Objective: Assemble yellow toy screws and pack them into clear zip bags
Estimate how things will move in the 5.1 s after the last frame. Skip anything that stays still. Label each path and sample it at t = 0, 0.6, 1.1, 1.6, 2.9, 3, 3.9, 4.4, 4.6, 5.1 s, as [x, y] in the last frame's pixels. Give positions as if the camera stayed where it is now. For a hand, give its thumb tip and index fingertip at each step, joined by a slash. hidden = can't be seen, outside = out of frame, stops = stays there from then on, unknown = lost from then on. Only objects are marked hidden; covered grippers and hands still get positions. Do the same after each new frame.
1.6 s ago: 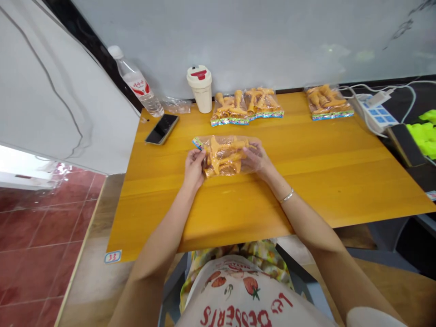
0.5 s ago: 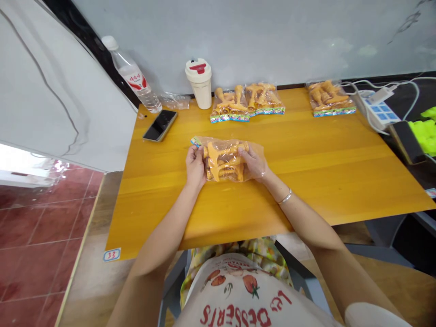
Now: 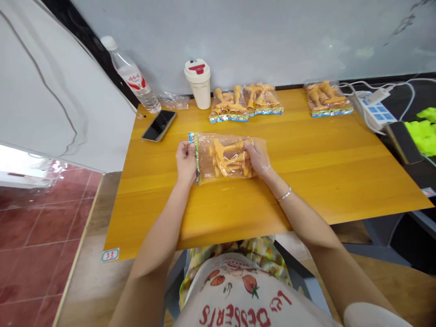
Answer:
clear zip bag with colorful header: [225, 157] [182, 143] [164, 142] stops
yellow T-handled toy screw: hidden hidden hidden hidden [227, 173] [227, 173] [227, 173] [248, 127] [245, 133] [238, 142]
yellow T-handled toy screw: hidden hidden hidden hidden [252, 127] [265, 134] [230, 133] stops
yellow plastic screw sleeve: hidden hidden hidden hidden [222, 156] [223, 156] [214, 158] [222, 164] stops
yellow plastic screw sleeve: hidden hidden hidden hidden [246, 163] [246, 163] [246, 163] [228, 142] [227, 142] [226, 147]
yellow plastic screw sleeve: hidden hidden hidden hidden [274, 127] [275, 127] [214, 137] stops
left hand: [195, 142]/[193, 147] [143, 145]/[141, 146] [128, 152]/[107, 146] [217, 151]/[213, 145] stops
right hand: [244, 140]/[240, 142] [262, 132]/[262, 138] [247, 140]/[247, 146] [241, 143]/[240, 152] [271, 130]/[280, 115] [269, 132]/[283, 113] [230, 152]/[224, 150] [238, 134]/[239, 127] [238, 135]/[247, 123] [238, 148]/[234, 145]

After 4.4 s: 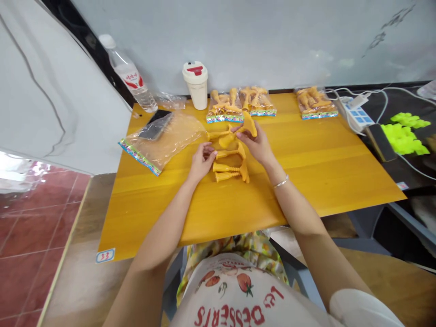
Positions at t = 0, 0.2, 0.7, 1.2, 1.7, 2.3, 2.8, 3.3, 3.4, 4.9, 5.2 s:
yellow T-handled toy screw: [240, 174] [240, 174] [240, 174] [240, 174] [240, 174] [240, 174] [240, 183] [243, 186] [242, 189] [264, 160] [263, 158]
yellow T-handled toy screw: [236, 169] [236, 169] [236, 169] [235, 162] [236, 160] [234, 163] stops
yellow T-handled toy screw: [245, 126] [242, 133] [236, 141] [232, 145] stops
yellow plastic screw sleeve: [222, 176] [222, 176] [222, 176] [222, 176] [222, 176] [222, 176] [224, 186] [224, 190] [224, 192] hidden [199, 178]
yellow plastic screw sleeve: [226, 141] [224, 141] [224, 145] [217, 146] stops
left hand: [217, 153]/[212, 145] [216, 153]/[212, 145] [217, 152]/[212, 146] [216, 151]/[212, 145] [215, 150]/[206, 135] [214, 155]/[208, 140] [226, 185]/[229, 178] [231, 193]/[234, 186] [232, 194]/[235, 188] [222, 181]/[217, 168] [202, 181]/[201, 164]
right hand: [236, 133]/[236, 127] [235, 135]/[243, 124] [235, 147]/[232, 144] [232, 158]/[225, 155] [239, 148]/[237, 148] [238, 152]/[241, 156] [250, 146]/[251, 156] [243, 191]/[244, 187] [248, 193]/[246, 198] [272, 170]/[261, 168] [269, 167]/[257, 164]

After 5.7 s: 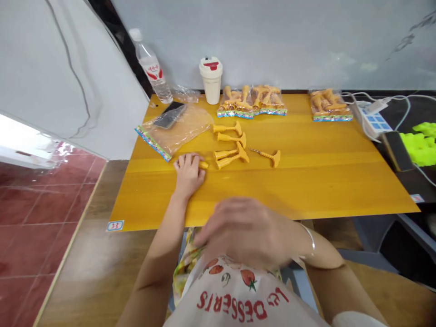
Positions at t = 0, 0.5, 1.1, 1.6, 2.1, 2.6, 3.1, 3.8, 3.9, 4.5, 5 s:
yellow T-handled toy screw: [240, 155] [240, 155] [240, 167] [247, 187] [283, 143] stops
yellow T-handled toy screw: [236, 150] [236, 150] [236, 150] [236, 150] [236, 150] [236, 150] [236, 150] [236, 152] [238, 154] [250, 173] [265, 163]
yellow plastic screw sleeve: [223, 163] [223, 163] [222, 166] [225, 181] [194, 150] [201, 159] [195, 152] stops
yellow plastic screw sleeve: [221, 154] [221, 154] [221, 154] [221, 154] [221, 154] [221, 154] [221, 154] [224, 155] [225, 156] [216, 168] [208, 163]
left hand: [200, 170]/[202, 161] [224, 172]/[220, 160] [216, 170]/[219, 161] [217, 171]/[218, 179] [194, 150]/[192, 149] [203, 171]/[203, 156] [208, 161]/[199, 150] [222, 159]/[223, 153] [222, 160]/[223, 153] [217, 157]/[217, 168] [204, 169]/[205, 164]
right hand: [220, 254]/[204, 257] [251, 291]/[246, 302] [268, 159]/[265, 151] [249, 192]/[244, 197] [280, 147]/[279, 146] [276, 137]/[278, 143] [257, 153]/[264, 140] [259, 144]/[257, 138] [255, 146]/[253, 145] [256, 176]/[252, 179] [268, 171]/[264, 170]

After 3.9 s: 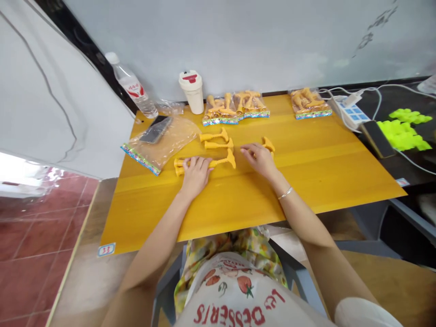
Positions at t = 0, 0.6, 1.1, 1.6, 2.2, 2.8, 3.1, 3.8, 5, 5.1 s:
yellow T-handled toy screw: [227, 159] [238, 177] [254, 165] [253, 167] [258, 168] [260, 154] stops
yellow T-handled toy screw: [226, 144] [226, 144] [226, 144] [226, 144] [226, 143] [240, 193] [252, 180] [254, 173] [261, 168] [261, 168]
yellow plastic screw sleeve: [212, 163] [199, 178] [191, 175] [194, 184] stops
yellow plastic screw sleeve: [211, 145] [211, 145] [211, 145] [211, 145] [210, 167] [210, 199] [207, 190] [204, 186] stops
left hand: [211, 168]/[212, 160] [204, 165]/[207, 176] [194, 178]/[195, 173] [198, 176]/[198, 166] [212, 144]/[215, 143] [212, 189]/[217, 193] [205, 193]/[207, 185] [201, 191]/[202, 179] [206, 193]/[204, 178] [205, 190]/[202, 176]
right hand: [241, 150]/[240, 148] [245, 179]/[242, 183] [258, 172]/[254, 172] [253, 174]/[253, 171] [261, 166]/[259, 164] [251, 194]/[244, 198] [261, 185]/[252, 184] [253, 175]/[253, 175] [224, 135]/[223, 133] [227, 141]/[225, 138]

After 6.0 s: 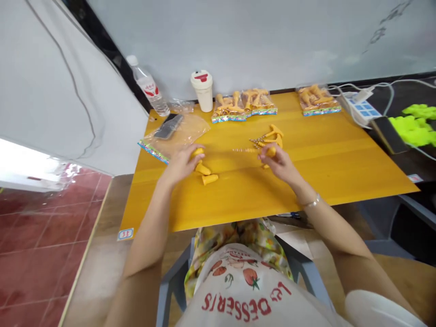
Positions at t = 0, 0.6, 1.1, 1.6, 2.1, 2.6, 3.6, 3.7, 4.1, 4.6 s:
yellow T-handled toy screw: [268, 148] [268, 148] [268, 148] [256, 155] stops
yellow T-handled toy screw: [262, 152] [267, 127] [260, 132] [248, 132] stops
yellow plastic screw sleeve: [203, 169] [203, 169] [214, 158] [221, 155] [218, 164] [216, 174] [210, 156] stops
yellow plastic screw sleeve: [210, 179] [210, 179] [215, 168] [232, 168] [246, 175] [249, 186] [220, 165] [220, 166] [214, 163] [217, 165]
yellow plastic screw sleeve: [198, 152] [203, 149] [205, 145] [215, 141] [212, 139] stops
left hand: [202, 156]/[204, 151] [209, 157]/[207, 145] [210, 174]/[213, 151] [220, 160]/[224, 147] [226, 176]/[229, 160] [217, 182]/[213, 168] [202, 165]/[204, 153] [202, 163]/[203, 153] [202, 161]/[200, 153] [216, 168]/[215, 157]
right hand: [261, 155]/[260, 155] [270, 118]/[268, 122] [257, 138]/[260, 129] [246, 137]/[249, 128] [269, 159]/[267, 154] [252, 189]/[250, 176] [224, 169]/[221, 156] [221, 168]/[219, 152] [227, 162]/[225, 149] [260, 174]/[256, 166]

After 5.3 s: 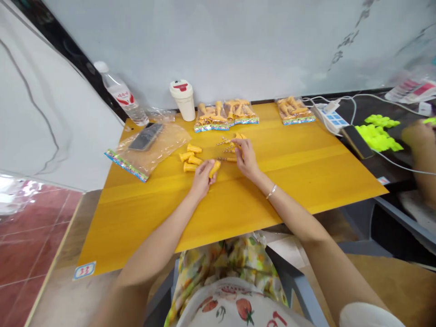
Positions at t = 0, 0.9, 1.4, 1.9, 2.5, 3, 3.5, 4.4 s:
yellow T-handled toy screw: [240, 160] [240, 160] [240, 160] [240, 160] [240, 160] [240, 160] [240, 156] [240, 150]
yellow T-handled toy screw: [234, 159] [228, 162] [232, 166] [232, 169] [229, 165] [227, 161] [227, 161] [238, 185]
yellow plastic screw sleeve: [215, 168] [209, 169] [214, 170] [210, 169] [207, 168] [206, 166] [206, 167] [222, 187]
left hand: [216, 158]/[217, 162] [203, 154]/[207, 166] [226, 174]/[222, 168] [224, 171]/[217, 167] [219, 168]/[213, 164] [219, 165]/[212, 162] [218, 165]/[212, 162] [229, 190]/[227, 187]
right hand: [237, 147]/[229, 139] [232, 165]/[223, 165] [235, 155]/[226, 162] [239, 147]/[223, 164] [228, 164]/[226, 159] [234, 151]/[228, 163] [236, 155]/[227, 148] [246, 148]/[241, 146]

